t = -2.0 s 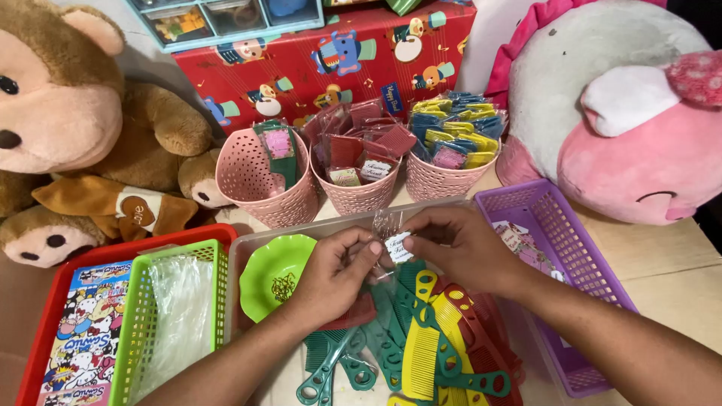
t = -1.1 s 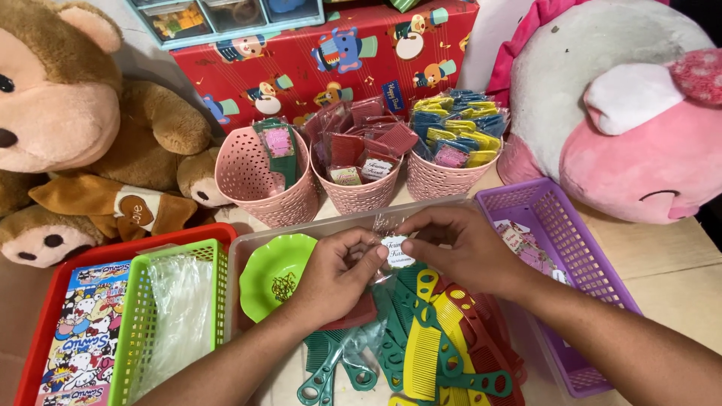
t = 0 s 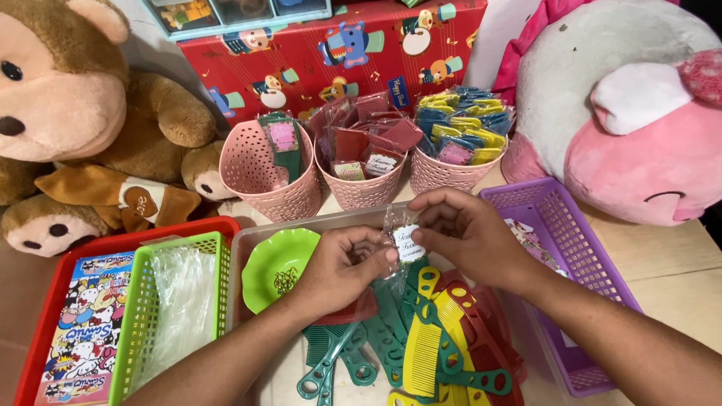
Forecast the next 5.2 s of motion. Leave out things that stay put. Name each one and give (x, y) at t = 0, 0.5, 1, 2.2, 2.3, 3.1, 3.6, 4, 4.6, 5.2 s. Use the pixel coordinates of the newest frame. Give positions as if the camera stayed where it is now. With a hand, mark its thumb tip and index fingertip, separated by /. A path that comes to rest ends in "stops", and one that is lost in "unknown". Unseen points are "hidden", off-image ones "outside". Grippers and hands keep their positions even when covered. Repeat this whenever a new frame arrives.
clear plastic sleeve: (390, 276) (387, 276) (389, 275) (386, 275) (386, 275) (379, 286) (387, 279) (387, 279) (385, 273) (382, 289)
left hand: (397, 253)/(397, 249) (392, 251)/(394, 250) (390, 246)/(396, 248) (387, 242)/(389, 250) (383, 242)/(386, 250) (390, 252)/(391, 257) (385, 246)/(389, 249) (387, 255)/(392, 253) stops
right hand: (415, 239)/(408, 205) (410, 241)/(403, 203) (409, 249)/(413, 249) (412, 247)/(412, 251) (413, 247)/(415, 251) (407, 252)/(408, 257) (412, 249)/(418, 258) (404, 254)/(409, 259) (406, 253)/(405, 245) (409, 247)/(402, 246)

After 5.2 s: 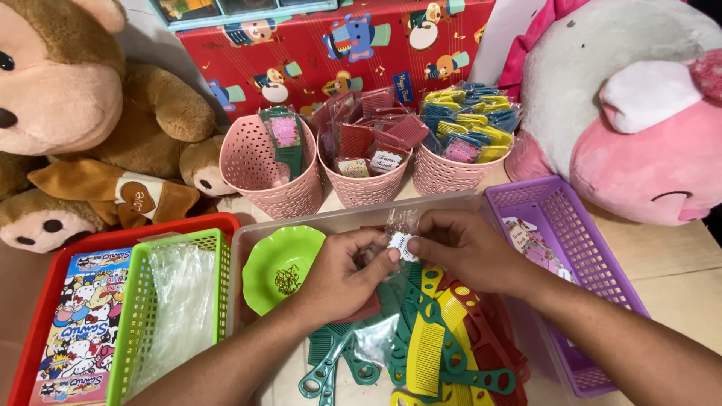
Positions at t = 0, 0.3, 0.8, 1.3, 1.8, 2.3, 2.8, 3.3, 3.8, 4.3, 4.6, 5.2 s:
clear plastic sleeve: (386, 289) (392, 279) (390, 275) (389, 270) (389, 271) (390, 272) (392, 273) (389, 273) stops
white thank-you tag: (403, 246) (403, 243) (407, 241) (406, 233) (405, 235) (406, 240) (407, 241) (405, 239) (410, 234) (413, 229) (414, 225) (417, 220)
left hand: (397, 252)/(396, 259) (394, 247)/(397, 251) (393, 244)/(396, 254) (390, 240)/(395, 248) (393, 246)/(394, 251) (393, 245)/(394, 254) (395, 245)/(396, 254) (390, 242)/(394, 252) (392, 246)/(395, 247) (389, 241)/(393, 247) stops
right hand: (413, 247)/(406, 245) (409, 254)/(402, 251) (410, 251)/(405, 253) (415, 249)/(410, 247) (414, 247)/(416, 249) (412, 248)/(413, 246) (413, 248)/(410, 250) (414, 243)/(410, 243) (418, 236)/(414, 236) (419, 237)/(415, 234) (420, 233)/(416, 230) (419, 231)/(420, 229)

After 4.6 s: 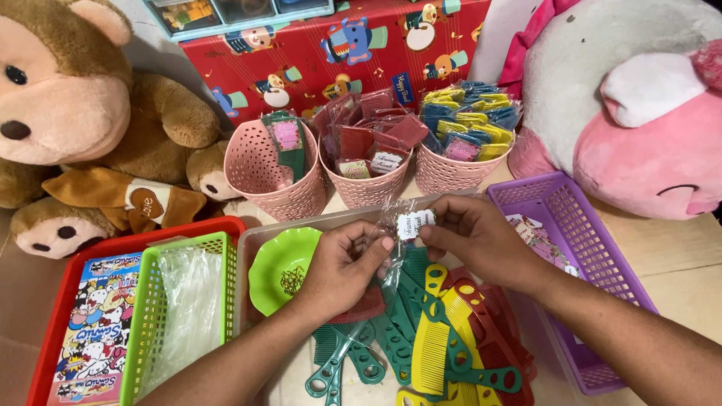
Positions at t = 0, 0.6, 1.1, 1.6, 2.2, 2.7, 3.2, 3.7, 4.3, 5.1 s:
white thank-you tag: (415, 223) (417, 218) (416, 221) (411, 231) (409, 235) (405, 235) (404, 239) (398, 242) (398, 244) (396, 249)
left hand: (390, 241)/(393, 244) (394, 247)/(391, 248) (396, 250)/(394, 250) (396, 250)/(396, 251) (396, 252)/(396, 252) (394, 249)/(392, 257) (396, 251)/(395, 261) (398, 248)/(395, 262) (398, 249)/(397, 260) (399, 249)/(400, 256)
right hand: (421, 231)/(417, 228) (420, 230)/(421, 227) (422, 229)/(424, 225) (418, 241)/(420, 230) (421, 234)/(416, 238) (426, 234)/(421, 194) (425, 232)/(409, 213) (421, 241)/(407, 223) (420, 253)/(402, 222) (423, 245)/(401, 232)

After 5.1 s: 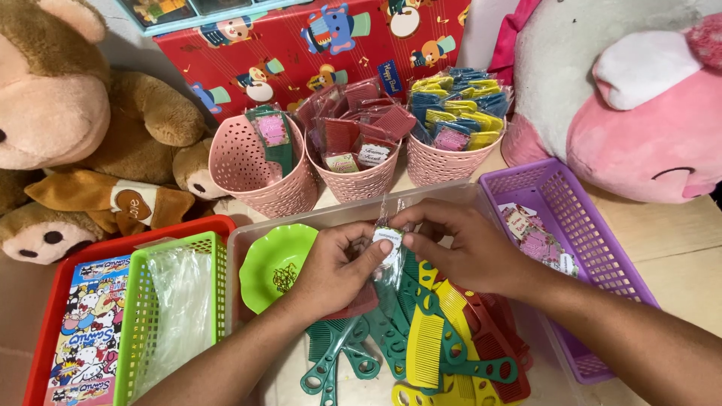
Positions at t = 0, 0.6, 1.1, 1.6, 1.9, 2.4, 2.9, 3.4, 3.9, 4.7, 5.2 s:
clear plastic sleeve: (387, 271) (390, 271) (390, 272) (389, 273) (386, 268) (370, 244) (374, 252) stops
white thank-you tag: (387, 244) (388, 246) (391, 247) (388, 248) (389, 246) (369, 226) stops
yellow comb: (424, 329) (424, 329) (424, 329) (424, 329) (424, 329) (424, 329) (413, 328) (394, 313) (389, 291) (403, 234) (401, 241)
left hand: (390, 243)/(391, 251) (392, 246)/(392, 252) (391, 245)/(394, 248) (389, 245)/(394, 251) (387, 242)/(392, 247) (364, 222)/(367, 230) (368, 227)/(370, 236) stops
right hand: (414, 239)/(391, 226) (409, 243)/(396, 231) (411, 238)/(399, 230) (409, 241)/(398, 234) (410, 235)/(399, 231) (404, 241)/(396, 229) (399, 271)/(393, 256) (395, 273)/(393, 255) (387, 305)/(387, 264) (401, 248)/(397, 219) (395, 261)/(390, 236)

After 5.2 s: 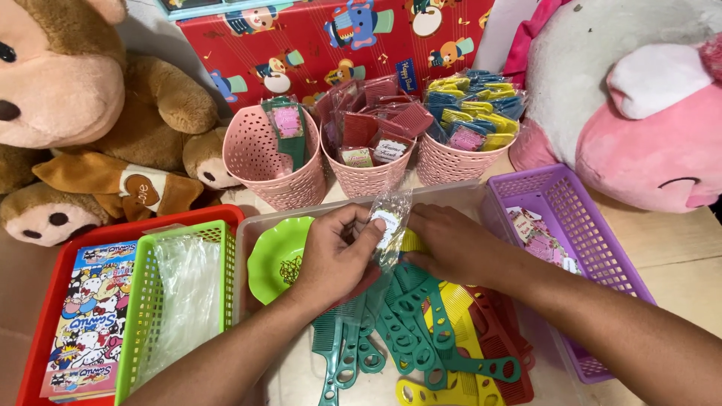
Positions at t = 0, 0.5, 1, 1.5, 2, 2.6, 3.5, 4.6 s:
yellow comb: (412, 239) (412, 232) (417, 233) (416, 221) (419, 237) (411, 251) hidden hidden
right hand: (404, 258)/(401, 233) (411, 245)/(405, 221) (413, 250)/(408, 221) (410, 232)/(395, 214) (410, 245)/(408, 231) (402, 311)/(397, 247) (406, 266)/(410, 260) (402, 263)/(404, 247)

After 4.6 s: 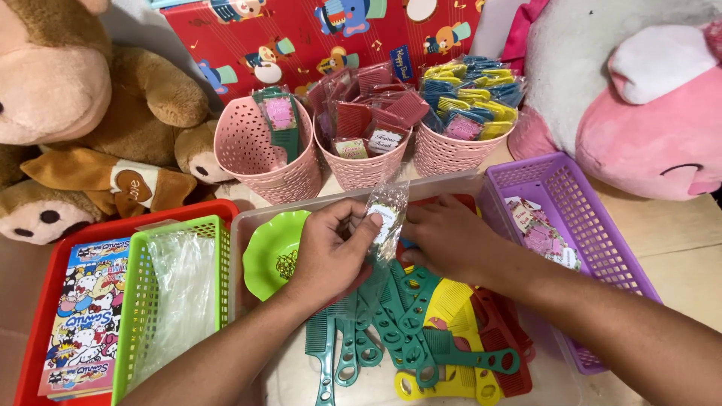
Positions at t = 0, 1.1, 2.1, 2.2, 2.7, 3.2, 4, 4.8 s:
clear plastic sleeve: (381, 246) (381, 247) (380, 244) (380, 242) (377, 230) (378, 230) (382, 229) (376, 226)
white thank-you tag: (381, 221) (381, 222) (380, 219) (378, 218) (375, 213) (375, 213) (380, 216) (366, 212)
green comb: hidden hidden hidden (418, 223) (423, 221) (437, 236) (443, 251) (425, 216)
right hand: (400, 257)/(402, 241) (400, 254)/(395, 242) (392, 237)/(395, 236) (396, 229)/(390, 219) (416, 213)/(402, 176) (419, 206)/(426, 174) (406, 230)/(414, 157) (409, 214)/(392, 204)

